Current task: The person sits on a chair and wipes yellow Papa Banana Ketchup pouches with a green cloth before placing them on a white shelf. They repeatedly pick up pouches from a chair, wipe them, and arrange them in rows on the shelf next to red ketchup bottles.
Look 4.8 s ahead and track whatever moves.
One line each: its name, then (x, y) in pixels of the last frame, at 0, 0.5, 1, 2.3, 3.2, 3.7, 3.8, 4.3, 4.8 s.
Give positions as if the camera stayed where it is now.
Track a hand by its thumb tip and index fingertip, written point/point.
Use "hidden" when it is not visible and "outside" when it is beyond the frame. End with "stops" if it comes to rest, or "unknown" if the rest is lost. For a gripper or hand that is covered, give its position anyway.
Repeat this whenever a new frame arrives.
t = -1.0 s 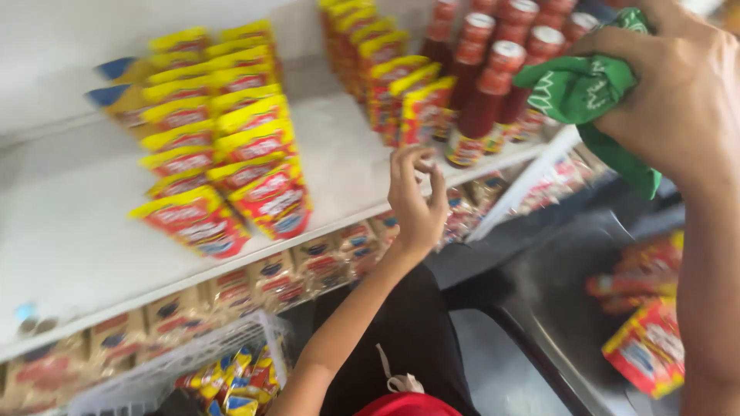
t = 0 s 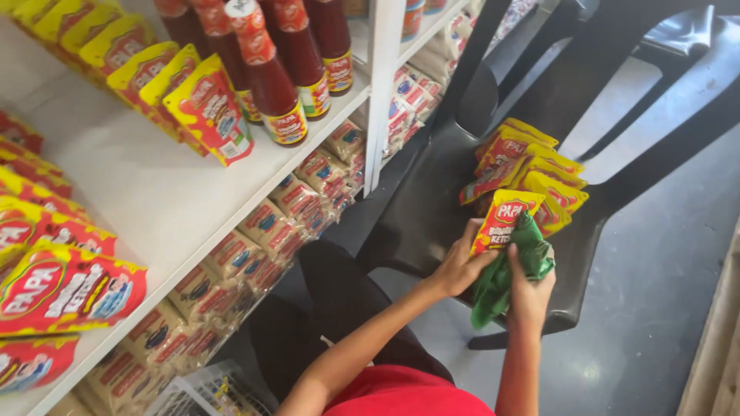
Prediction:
green cloth: (515, 268) (424, 219) (330, 222) (272, 232) (342, 202) (218, 104) (205, 97) (277, 38) (276, 56)
red and yellow Papa banana ketchup pouch: (504, 222) (387, 252) (279, 269) (266, 270) (255, 224) (188, 162) (192, 165) (199, 156) (218, 158)
left hand: (497, 258)/(494, 226) (355, 240)/(394, 222) (258, 263)/(289, 209) (295, 304)/(255, 244) (281, 268)/(214, 234) (211, 172)/(184, 152) (206, 173)/(186, 152) (189, 176)/(183, 166) (190, 178)/(183, 166)
right hand: (507, 249)/(532, 238) (412, 220)/(411, 195) (325, 224)/(310, 199) (269, 245)/(247, 226) (279, 192)/(266, 169) (197, 111)/(162, 102) (194, 119)/(161, 114) (207, 93)/(168, 78) (199, 97)/(194, 98)

